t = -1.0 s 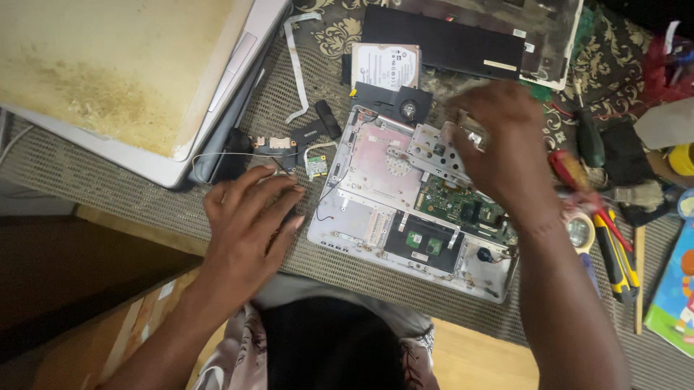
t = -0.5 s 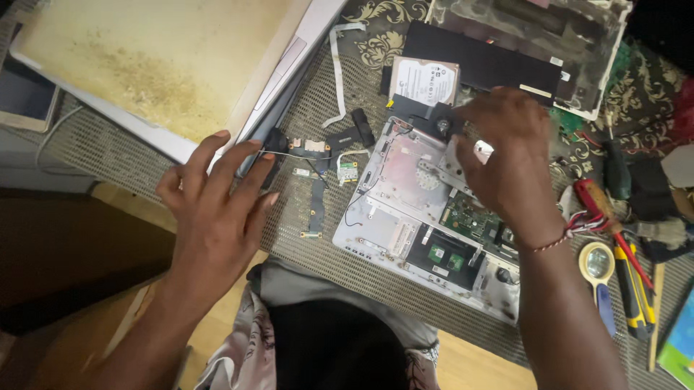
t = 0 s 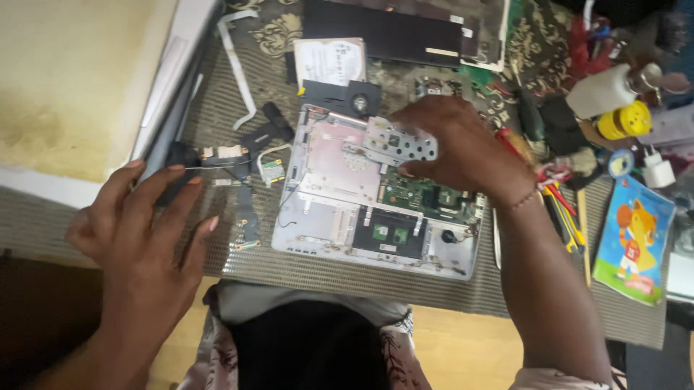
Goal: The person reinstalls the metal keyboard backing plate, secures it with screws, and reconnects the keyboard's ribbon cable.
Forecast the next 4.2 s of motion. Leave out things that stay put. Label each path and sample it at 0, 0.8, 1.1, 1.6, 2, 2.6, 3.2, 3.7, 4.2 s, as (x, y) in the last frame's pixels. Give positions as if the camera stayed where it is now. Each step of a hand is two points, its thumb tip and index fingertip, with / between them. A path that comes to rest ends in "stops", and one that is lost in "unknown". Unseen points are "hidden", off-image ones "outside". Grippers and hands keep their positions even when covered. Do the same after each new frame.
squarish black speaker module with wire: (181, 169) (181, 169) (181, 169) (192, 178) (248, 208) (324, 248) (329, 217) (323, 212) (331, 219)
small port circuit board with black ribbon cable: (228, 160) (228, 160) (228, 160) (228, 160) (228, 160) (228, 160) (244, 173) (244, 175) (231, 182)
left hand: (210, 220)/(203, 192) (160, 218)/(142, 163) (167, 214)/(164, 145) (208, 221)/(182, 139) (261, 263)/(240, 181) (320, 285)/(326, 222) (200, 194)/(233, 153) (199, 194)/(234, 172) (207, 191)/(225, 184)
right hand: (404, 178)/(393, 126) (423, 222)/(416, 183) (435, 261)/(426, 227) (433, 272)/(426, 240) (410, 285)/(403, 254) (332, 280)/(344, 224) (338, 264)/(338, 228) (341, 261)/(338, 226) (349, 261)/(350, 228)

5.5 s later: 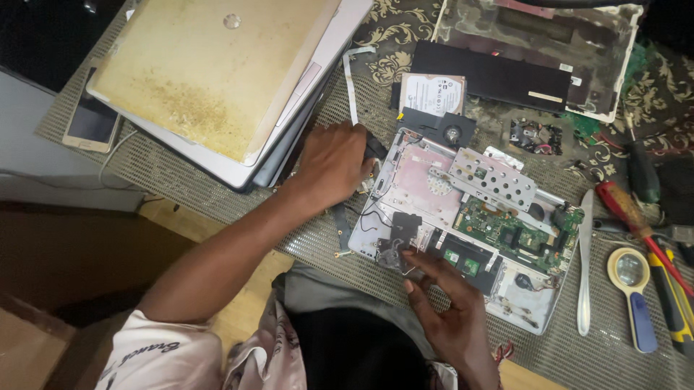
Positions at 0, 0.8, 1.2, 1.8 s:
squarish black speaker module with wire: (398, 241) (404, 241) (413, 252) hidden
long L-shaped black speaker module: (374, 147) (458, 170) (539, 248) (573, 293)
left hand: (372, 170)/(358, 156) (436, 185)/(444, 166) (516, 237)/(527, 238) (534, 287)/(598, 257)
right hand: (407, 290)/(407, 260) (416, 292)/(410, 267) (533, 313)/(583, 281) (573, 307)/(591, 299)

